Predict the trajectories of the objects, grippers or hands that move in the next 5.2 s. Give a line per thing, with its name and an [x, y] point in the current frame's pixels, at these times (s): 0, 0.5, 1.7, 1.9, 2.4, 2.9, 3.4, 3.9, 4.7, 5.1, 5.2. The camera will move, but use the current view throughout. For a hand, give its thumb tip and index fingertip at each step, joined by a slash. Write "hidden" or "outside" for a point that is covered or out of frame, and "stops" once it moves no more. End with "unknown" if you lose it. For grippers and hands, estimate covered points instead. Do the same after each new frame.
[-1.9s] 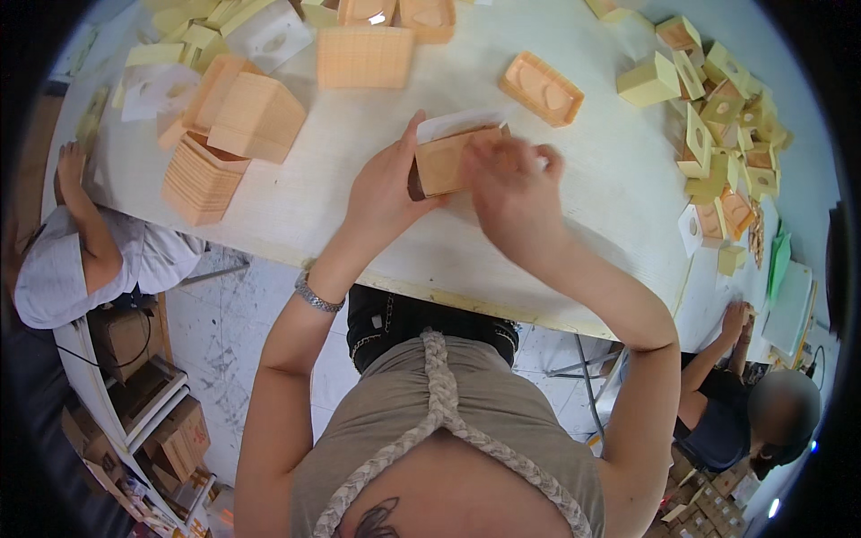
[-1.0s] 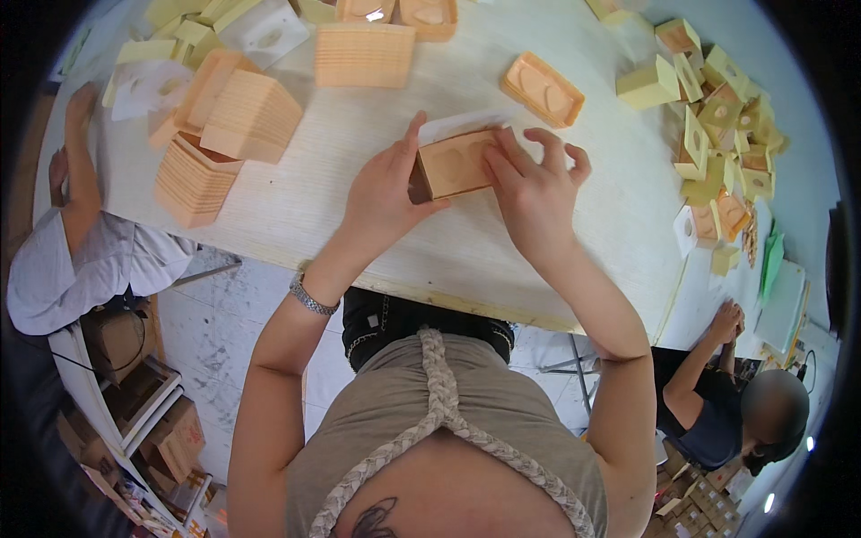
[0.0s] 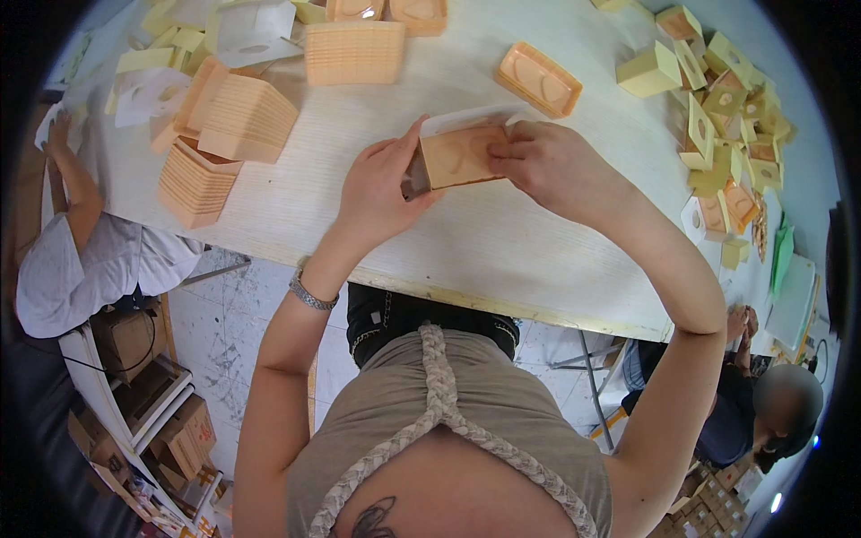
yellow carton with white interior: hidden hidden [389, 215] [398, 245] [433, 181] [488, 166] [466, 199] [485, 185] [485, 174] stops
orange plastic insert tray: [540, 79] [540, 79] [570, 180] [549, 195] [561, 183] [595, 216] [477, 230] [481, 208] [483, 197] [483, 193] [482, 190]
left hand: [435, 193]/[423, 117] [427, 191]/[434, 122] [347, 201]/[332, 165] [387, 189]/[419, 153] [414, 212]/[424, 270] [454, 151]/[461, 97] [472, 260]/[433, 162] [470, 240]/[442, 129] [470, 230]/[436, 122] stops
right hand: [520, 176]/[501, 164] [475, 202]/[466, 189] [592, 166]/[584, 171] [570, 187]/[576, 168] [573, 203]/[566, 186] [578, 237]/[600, 214] [494, 254]/[469, 240] [498, 233]/[475, 224] [525, 220]/[503, 193] [522, 222]/[508, 190] [527, 219]/[517, 184]

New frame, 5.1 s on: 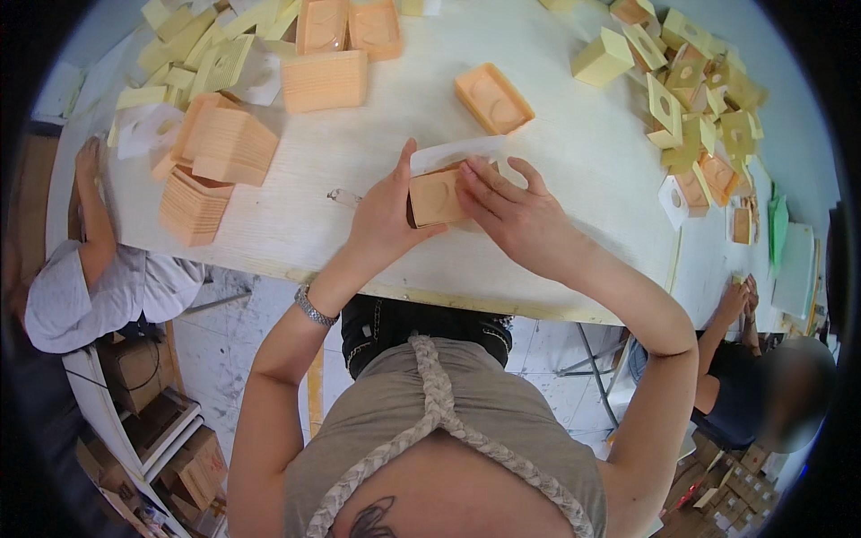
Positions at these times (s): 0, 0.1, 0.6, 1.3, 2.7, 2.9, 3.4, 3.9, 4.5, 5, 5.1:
yellow carton with white interior: hidden hidden hidden hidden [211, 26] [326, 46] [416, 171] [399, 162] [430, 161] [422, 147] [422, 147]
orange plastic insert tray: [494, 100] [494, 100] [494, 100] [494, 100] [496, 97] [506, 94] [523, 204] [446, 248] [430, 174] [422, 158] [422, 155]
left hand: [443, 229]/[405, 137] [442, 230]/[402, 140] [443, 228]/[408, 145] [441, 222]/[392, 139] [170, 33]/[167, 28] [260, 62]/[258, 44] [412, 195]/[334, 125] [399, 199]/[351, 128] [415, 211]/[391, 126] [410, 201]/[385, 123] [410, 201]/[385, 122]
right hand: [490, 219]/[472, 190] [494, 216]/[480, 184] [491, 197]/[482, 162] [475, 218]/[464, 190] [498, 142]/[500, 135] [507, 129]/[513, 131] [546, 216]/[526, 207] [467, 277]/[438, 236] [474, 192]/[448, 169] [475, 167]/[451, 145] [471, 168]/[449, 141]

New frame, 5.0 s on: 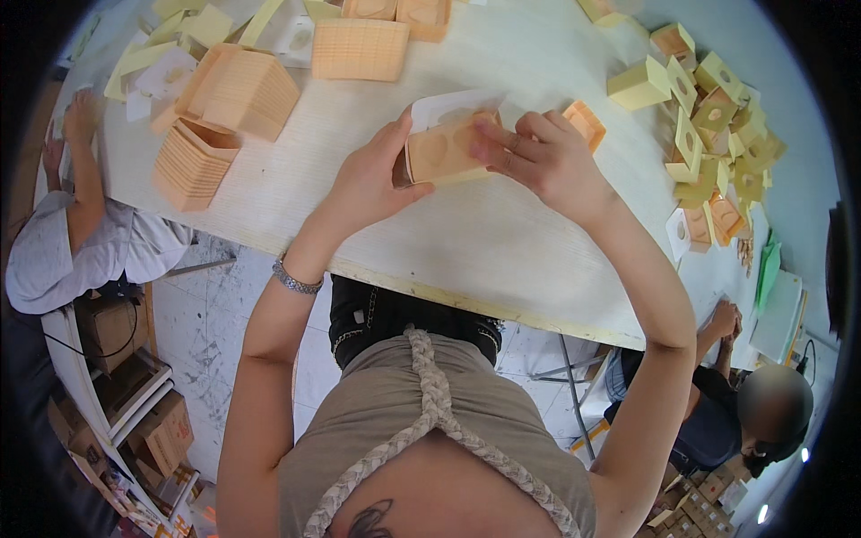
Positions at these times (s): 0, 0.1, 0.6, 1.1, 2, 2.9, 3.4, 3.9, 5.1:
yellow carton with white interior: [449, 137] [450, 138] [455, 145] [452, 151] [458, 151] [462, 152] hidden hidden hidden
yellow carton with white interior: hidden hidden hidden hidden hidden hidden outside [434, 137] [457, 166]
orange plastic insert tray: [581, 128] [581, 128] [581, 128] [581, 128] [581, 128] [581, 128] [575, 133] [589, 121] [457, 183]
left hand: [427, 191]/[415, 105] [427, 190]/[416, 105] [431, 191]/[420, 107] [432, 196]/[416, 115] [439, 196]/[417, 102] [436, 206]/[428, 121] outside [418, 138]/[399, 95] [445, 219]/[426, 113]
right hand: [502, 168]/[483, 141] [498, 168]/[482, 137] [498, 169]/[493, 141] [491, 172]/[487, 138] [503, 202]/[502, 194] [473, 198]/[469, 192] [545, 161]/[553, 152] [589, 135]/[591, 140] [490, 209]/[477, 181]

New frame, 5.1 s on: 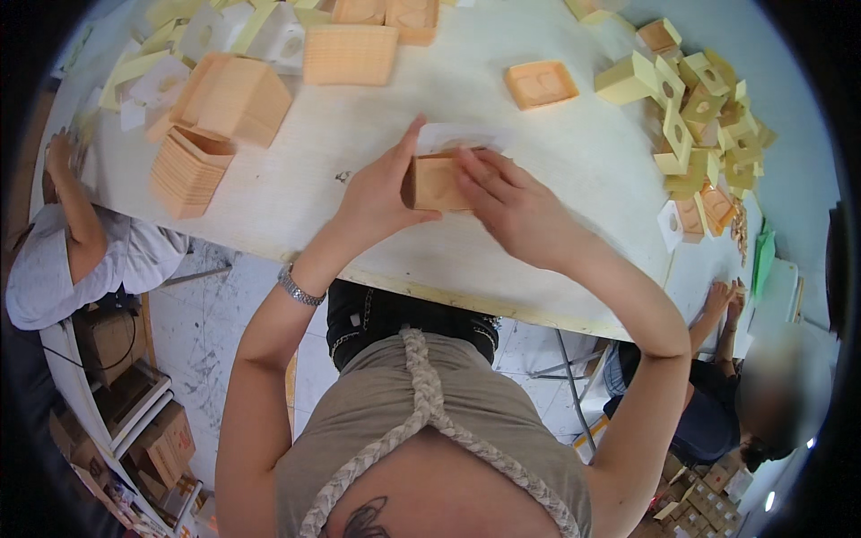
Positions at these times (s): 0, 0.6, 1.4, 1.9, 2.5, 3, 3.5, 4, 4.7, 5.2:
yellow carton with white interior: hidden hidden hidden hidden [278, 32] [397, 177] [430, 183] [463, 179] stops
orange plastic insert tray: [541, 83] [541, 83] [541, 83] [541, 83] [553, 88] [531, 161] [491, 221] [461, 194] stops
left hand: [441, 219]/[421, 115] [441, 213]/[421, 111] [445, 215]/[426, 116] [303, 32]/outside outside [361, 166]/[346, 135] [418, 229]/[402, 133] [441, 232]/[431, 155] [442, 221]/[422, 159] [441, 222]/[421, 159]
right hand: [486, 208]/[472, 181] [493, 211]/[484, 184] [500, 216]/[498, 211] [569, 168]/[579, 146] [526, 106]/[534, 100] [530, 236]/[543, 217] [511, 251]/[501, 200] [500, 223]/[479, 199] [504, 231]/[488, 207] [498, 234]/[491, 219]

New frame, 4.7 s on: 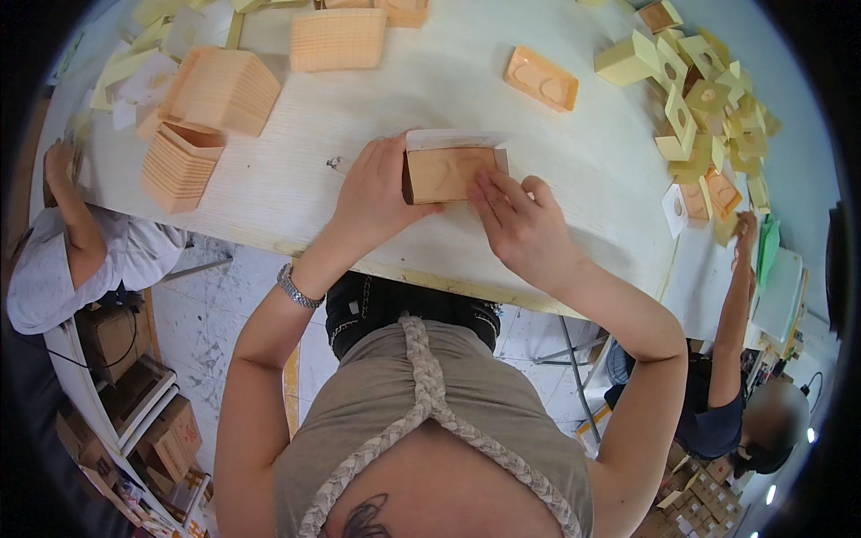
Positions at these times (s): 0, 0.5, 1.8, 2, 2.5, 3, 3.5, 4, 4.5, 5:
yellow carton with white interior: hidden hidden [397, 124] [424, 142] [425, 143] [437, 135] [435, 144] [429, 134] [430, 132] [433, 142]
orange plastic insert tray: [541, 78] [541, 78] [535, 77] [614, 78] [510, 197] [439, 146] [439, 152] [433, 139] [429, 135] [431, 145]
left hand: [436, 208]/[413, 145] [435, 208]/[411, 145] [390, 102]/[391, 85] [429, 155]/[387, 74] [407, 182]/[379, 97] [422, 195]/[392, 98] [419, 197]/[400, 104] [411, 179]/[394, 93] [408, 177]/[396, 96] [414, 183]/[393, 98]
right hand: [500, 216]/[482, 191] [493, 219]/[485, 204] [532, 114]/[554, 115] [583, 96]/[591, 100] [517, 232]/[524, 172] [454, 171]/[444, 125] [465, 183]/[445, 140] [463, 157]/[462, 128] [490, 152]/[476, 138] [464, 177]/[463, 155]

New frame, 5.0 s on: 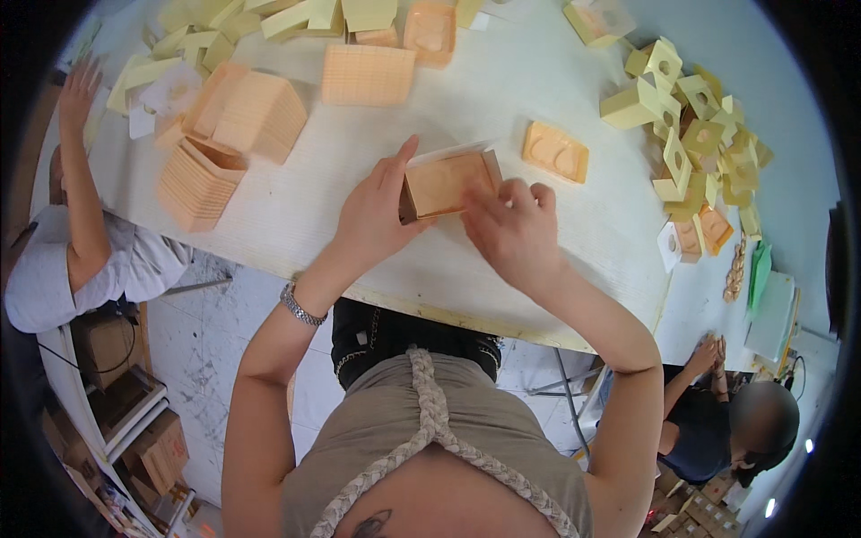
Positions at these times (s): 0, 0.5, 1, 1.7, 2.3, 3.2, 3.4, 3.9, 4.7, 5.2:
yellow carton with white interior: hidden hidden hidden hidden [366, 124] [461, 182] [483, 195] [494, 208] [483, 200] [485, 197]
orange plastic insert tray: [556, 152] [556, 152] [556, 152] [556, 152] [543, 215] [482, 334] [479, 212] [496, 224] [485, 215] [485, 208]
yellow carton with white interior: hidden hidden hidden hidden [417, 34] [510, 64] stops
left hand: [428, 219]/[415, 136] [427, 218]/[418, 137] [420, 214]/[411, 131] [360, 88]/[347, 14] [311, 76]/[326, 71] [425, 185]/[420, 133] [451, 233]/[445, 173] [466, 263]/[463, 187] [471, 248]/[443, 179] [465, 245]/[442, 175]
right hand: [477, 216]/[477, 195] [472, 215]/[468, 202] [436, 233]/[434, 223] [592, 180]/[613, 151] [561, 191]/[549, 196] [472, 356]/[494, 286] [471, 259]/[477, 207] [513, 248]/[500, 224] [517, 249]/[503, 217] [524, 240]/[515, 206]

